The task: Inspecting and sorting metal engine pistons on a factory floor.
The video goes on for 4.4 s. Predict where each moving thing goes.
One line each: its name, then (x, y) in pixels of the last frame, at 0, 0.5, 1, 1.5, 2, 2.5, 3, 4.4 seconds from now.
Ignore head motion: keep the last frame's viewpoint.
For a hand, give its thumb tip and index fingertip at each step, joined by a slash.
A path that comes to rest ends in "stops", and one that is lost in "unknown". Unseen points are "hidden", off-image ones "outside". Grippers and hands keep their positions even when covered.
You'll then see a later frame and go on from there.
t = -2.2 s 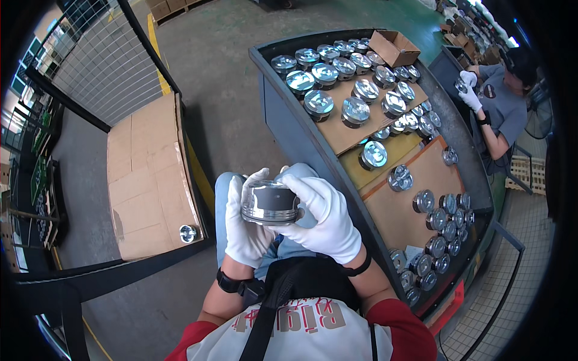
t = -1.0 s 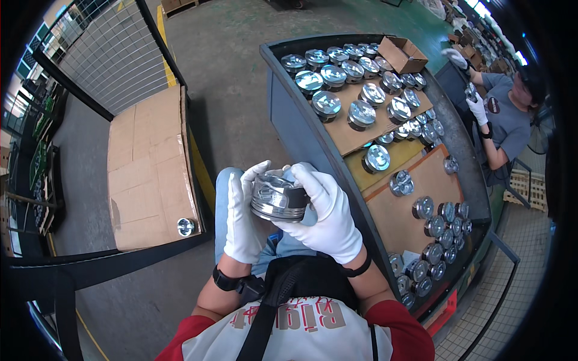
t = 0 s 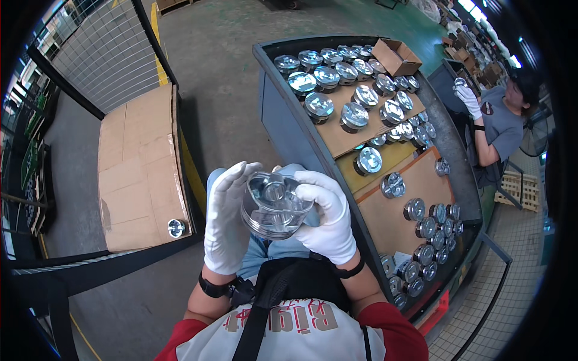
shiny metal piston: (275, 205) (261, 201) (258, 220) (268, 205) (273, 205) (287, 200) (427, 148) (410, 182)
left hand: (207, 204)/(242, 164) (240, 224)/(252, 162) (231, 230)/(244, 171) (244, 228)/(250, 160) (239, 231)/(246, 160) (246, 216)/(259, 157) (245, 217)/(250, 168) (141, 233)/(129, 219)
right hand: (289, 221)/(298, 191) (273, 240)/(288, 201) (271, 253)/(294, 196) (269, 239)/(296, 175) (270, 237)/(300, 168) (276, 230)/(293, 169) (416, 152)/(433, 141) (389, 185)/(390, 176)

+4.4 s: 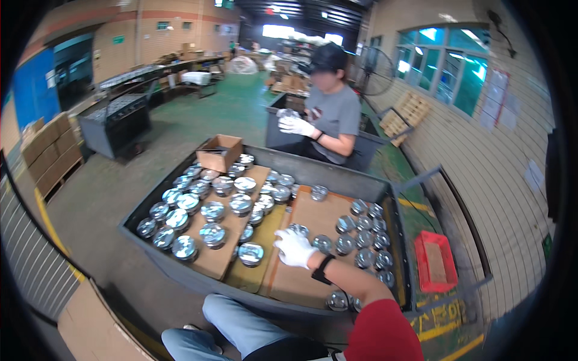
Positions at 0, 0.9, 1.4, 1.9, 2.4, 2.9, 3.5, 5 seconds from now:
shiny metal piston: (338, 301) (338, 301) (338, 301) (337, 301) (322, 281) (251, 283) (249, 287) (226, 300)
right hand: (281, 254)/(277, 246) (262, 282)/(252, 274) (312, 256)/(306, 245) (339, 304)/(348, 287) (325, 282)/(324, 271) (277, 260)/(263, 248) (277, 261)/(253, 256) (246, 264)/(206, 287)

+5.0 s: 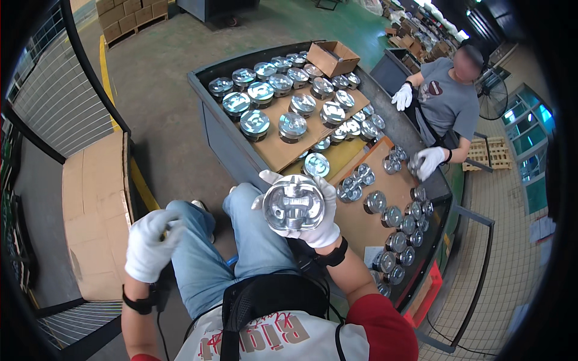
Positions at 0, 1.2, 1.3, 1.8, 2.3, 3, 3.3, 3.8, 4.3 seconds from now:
shiny metal piston: (294, 206) (224, 215) (217, 214) (214, 212) (212, 211) (210, 229) stops
left hand: (181, 228)/(176, 216) (199, 196)/(234, 192) (201, 199)/(235, 193) (194, 203)/(224, 192) (182, 202)/(218, 195) (171, 193)/(231, 186) (171, 196)/(231, 191) (161, 201)/(208, 184) (176, 201)/(210, 188)
right hand: (330, 176)/(266, 176) (272, 202)/(255, 192) (265, 198)/(250, 188) (244, 203)/(234, 186) (246, 191)/(235, 181) (230, 244)/(223, 208) (223, 244)/(224, 204) (224, 246)/(221, 199) (220, 250)/(216, 198)

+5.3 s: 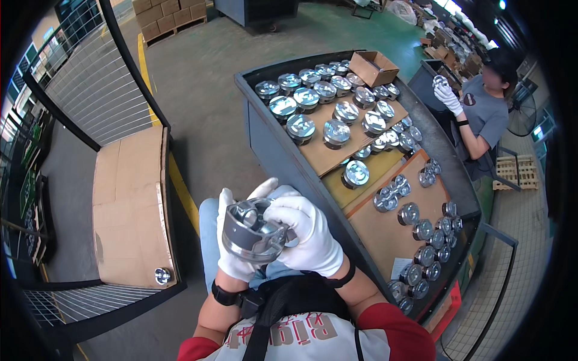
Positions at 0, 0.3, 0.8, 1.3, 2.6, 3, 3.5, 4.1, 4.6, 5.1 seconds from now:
shiny metal piston: (255, 231) (254, 228) (256, 215) (259, 212) (274, 228) (259, 257) (265, 222) (333, 174) (377, 182) (373, 186)
left hand: (218, 190)/(268, 180) (216, 194)/(260, 181) (214, 192)/(248, 186) (218, 195)/(246, 184) (224, 255)/(238, 186) (243, 282)/(251, 201) (258, 251)/(254, 178) (325, 195)/(323, 144) (365, 195)/(374, 163) (364, 197)/(372, 169)
right hand: (270, 239)/(268, 214) (274, 229)/(269, 202) (267, 234)/(273, 187) (259, 241)/(263, 199) (281, 247)/(291, 232) (271, 305)/(321, 234) (275, 259)/(312, 179) (361, 213)/(376, 183) (390, 207)/(391, 186) (384, 208)/(382, 192)

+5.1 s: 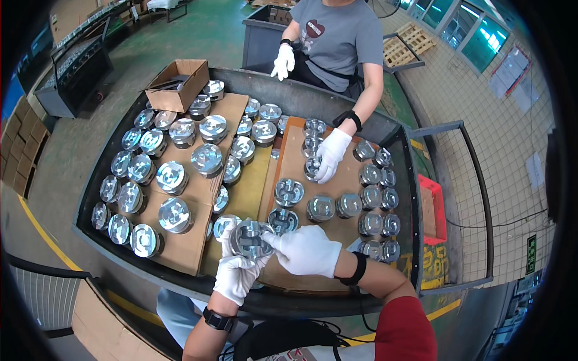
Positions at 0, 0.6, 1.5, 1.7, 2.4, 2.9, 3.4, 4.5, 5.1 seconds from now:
shiny metal piston: (252, 240) (237, 266) outside outside outside outside outside (275, 258) (279, 259)
left hand: (250, 265)/(239, 220) (221, 261)/(228, 227) outside/(146, 358) outside/(151, 353) outside/(167, 340) outside/(170, 337) outside/(169, 343) outside/(188, 346) outside/(201, 349)
right hand: (281, 252)/(267, 235) (294, 278)/(288, 247) outside outside outside outside outside (278, 268)/(274, 242) (315, 209)/(319, 195)

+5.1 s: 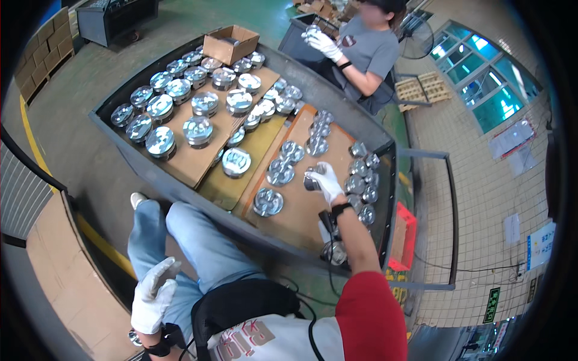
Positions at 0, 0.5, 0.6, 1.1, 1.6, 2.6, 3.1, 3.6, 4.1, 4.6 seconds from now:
shiny metal piston: (314, 179) (228, 217) (193, 235) (156, 256) (166, 253) (167, 256) (167, 258) (160, 254) (149, 253) (149, 240)
left hand: (174, 285)/(169, 262) (202, 279)/(197, 254) (198, 282)/(181, 262) (145, 248)/(159, 252) (160, 252)/(171, 257) (164, 254)/(173, 262) (161, 256)/(171, 258) (157, 253)/(169, 260) (149, 251)/(157, 257) (135, 236)/(144, 220)
right hand: (306, 175)/(311, 167) (240, 172)/(201, 189) (203, 188)/(171, 209) (182, 231)/(164, 223) (182, 236)/(172, 236) (186, 237)/(175, 234) (186, 238)/(176, 236) (182, 235)/(170, 229) (178, 234)/(167, 213) (168, 253)/(158, 206)

